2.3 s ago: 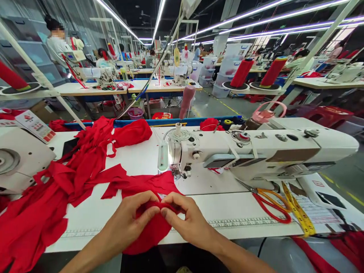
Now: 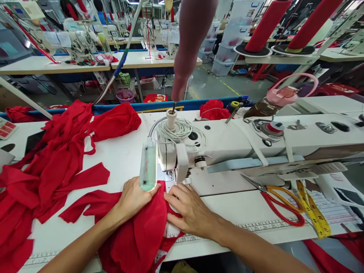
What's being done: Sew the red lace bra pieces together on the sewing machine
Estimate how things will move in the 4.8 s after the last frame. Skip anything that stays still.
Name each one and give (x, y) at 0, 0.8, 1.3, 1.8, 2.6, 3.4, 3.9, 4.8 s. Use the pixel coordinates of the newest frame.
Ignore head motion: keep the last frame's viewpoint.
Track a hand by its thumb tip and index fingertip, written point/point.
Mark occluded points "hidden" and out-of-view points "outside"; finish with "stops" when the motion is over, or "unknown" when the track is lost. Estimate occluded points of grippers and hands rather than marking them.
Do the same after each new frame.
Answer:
red fabric bra piece: (141, 227) (146, 230) (139, 222) (139, 220) (141, 218) (133, 208) stops
left hand: (157, 181)/(154, 188) (159, 189)/(161, 181) unknown
right hand: (168, 208)/(167, 204) (180, 195)/(164, 182) (182, 189)/(170, 177) (186, 187)/(184, 196) (191, 174)/(182, 173) (193, 200)/(173, 199) (185, 204)/(173, 213) (183, 213)/(174, 219)

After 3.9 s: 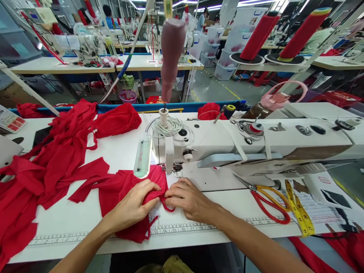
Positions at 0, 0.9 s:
left hand: (156, 194)/(160, 195) (155, 196)/(168, 192)
right hand: (178, 198)/(166, 205) (175, 205)/(166, 210)

